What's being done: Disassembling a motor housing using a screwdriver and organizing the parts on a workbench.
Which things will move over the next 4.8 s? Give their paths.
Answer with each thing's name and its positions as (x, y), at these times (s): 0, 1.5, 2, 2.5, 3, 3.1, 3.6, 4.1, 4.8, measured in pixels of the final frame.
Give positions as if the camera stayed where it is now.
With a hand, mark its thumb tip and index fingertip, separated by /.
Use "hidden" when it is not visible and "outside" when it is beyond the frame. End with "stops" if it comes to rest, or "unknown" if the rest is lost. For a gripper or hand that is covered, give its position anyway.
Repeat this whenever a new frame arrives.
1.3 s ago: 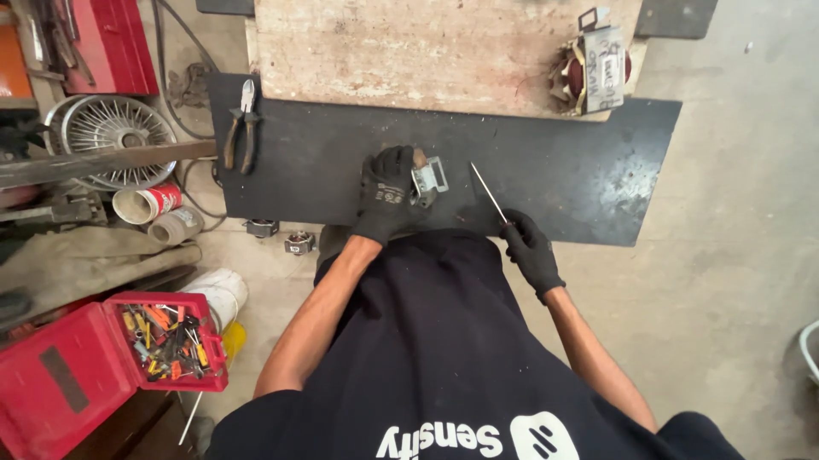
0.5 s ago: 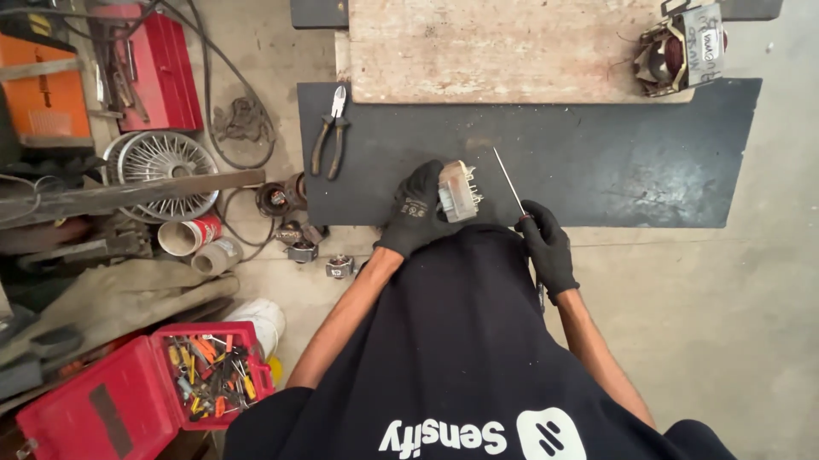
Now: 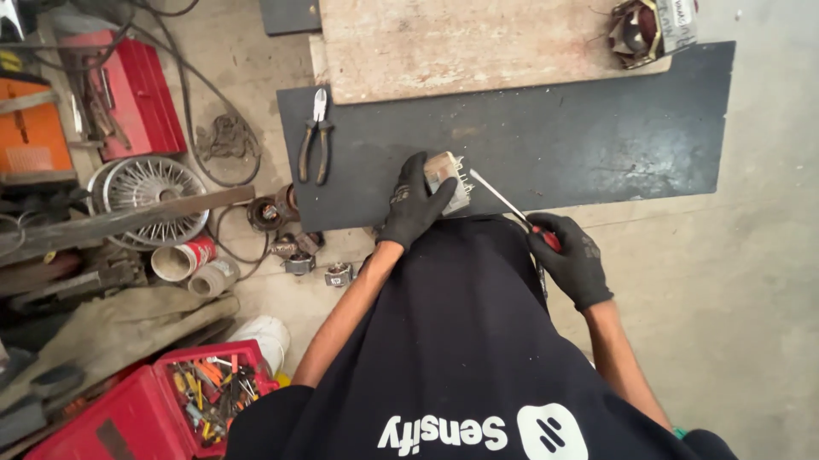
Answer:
red-handled screwdriver: (522, 217) (499, 226) (506, 228) (536, 209) (467, 259) (471, 251) (502, 183) (529, 146) (539, 131)
empty metal motor housing: (447, 181) (448, 180) (449, 179) (444, 180) (444, 180) (444, 180) (441, 188) (416, 159) outside
left hand: (457, 181)/(425, 154) (454, 179)/(429, 155) (457, 180)/(428, 153) (403, 198)/(399, 179) (366, 245)/(367, 232) (363, 241)/(362, 229) (452, 170)/(438, 168) (423, 151)/(417, 155) outside
right hand: (526, 236)/(531, 216) (503, 255)/(506, 234) (511, 257)/(513, 237) (525, 219)/(528, 221) (450, 246)/(450, 272) (452, 240)/(449, 260) (483, 171)/(480, 177) (509, 132)/(506, 147) (526, 119)/(516, 129)

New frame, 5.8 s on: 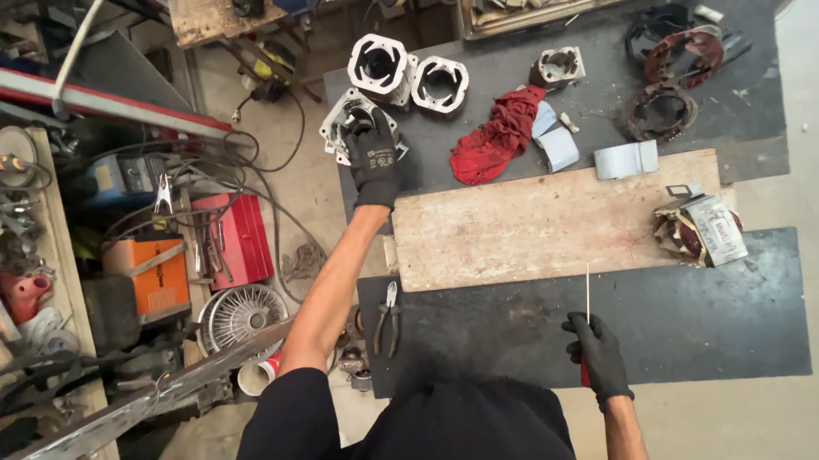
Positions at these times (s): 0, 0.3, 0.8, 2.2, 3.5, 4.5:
red-handled screwdriver: (589, 326) (595, 330) (598, 332) (622, 344) (626, 385) (490, 383)
empty metal motor housing: (357, 126) (364, 126) (363, 124) (430, 136) (419, 138) hidden
left hand: (385, 139)/(373, 106) (398, 172)/(389, 122) (400, 120)/(357, 106) (458, 146)/(403, 108) (416, 200)/(432, 172) outside
right hand: (577, 316)/(568, 318) (584, 322)/(574, 322) (589, 324)/(579, 327) (612, 334)/(602, 334) (613, 378)/(608, 372) (480, 402)/(480, 377)

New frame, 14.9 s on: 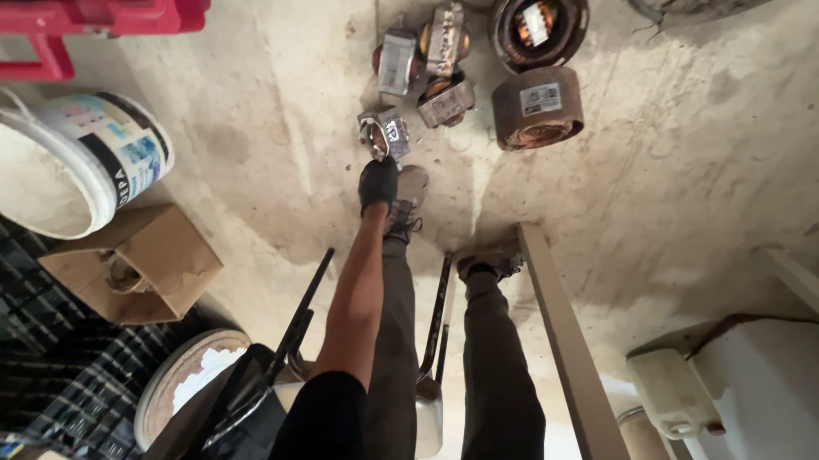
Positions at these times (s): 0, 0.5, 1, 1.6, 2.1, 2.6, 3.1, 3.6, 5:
motor stator with copper windings: (384, 133) (383, 142) (366, 253) hidden outside outside outside outside outside
left hand: (388, 152)/(388, 168) (371, 155)/(374, 166) (374, 245)/(383, 263) unknown

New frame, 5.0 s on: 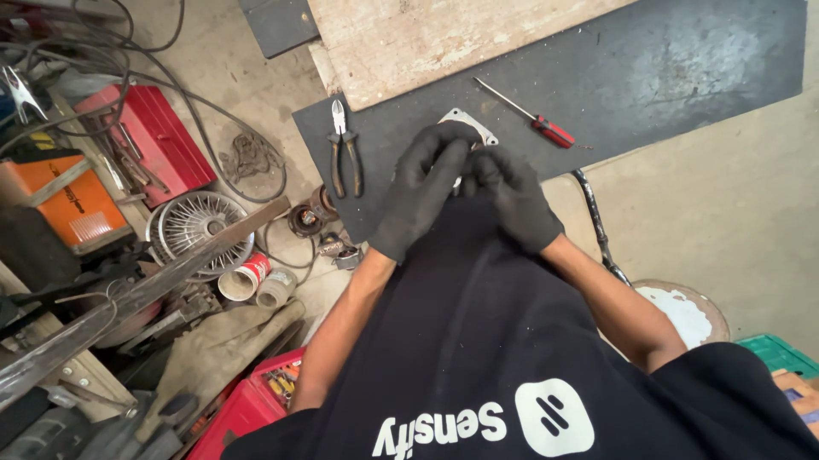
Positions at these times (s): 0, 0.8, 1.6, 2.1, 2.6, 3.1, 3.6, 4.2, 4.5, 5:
motor stator with copper windings: (466, 138) (437, 148) (437, 148) (421, 140) (424, 133) (424, 133) (424, 133) (426, 136) (426, 146) (425, 147)
left hand: (462, 144)/(475, 136) (391, 128)/(391, 126) (297, 142)/(290, 135) (401, 171)/(395, 162) (369, 212)/(372, 199) (387, 209)/(375, 196) (391, 179)/(389, 170) (392, 134)/(394, 135) (408, 173)/(403, 163) (406, 168)/(401, 162)
right hand: (474, 159)/(459, 167) (486, 141)/(492, 131) (451, 166)/(453, 153) (409, 156)/(419, 149) (401, 190)/(411, 177) (390, 197)/(388, 180) (496, 214)/(494, 212) (452, 183)/(450, 182) (487, 164)/(480, 166) (460, 174)/(457, 169)

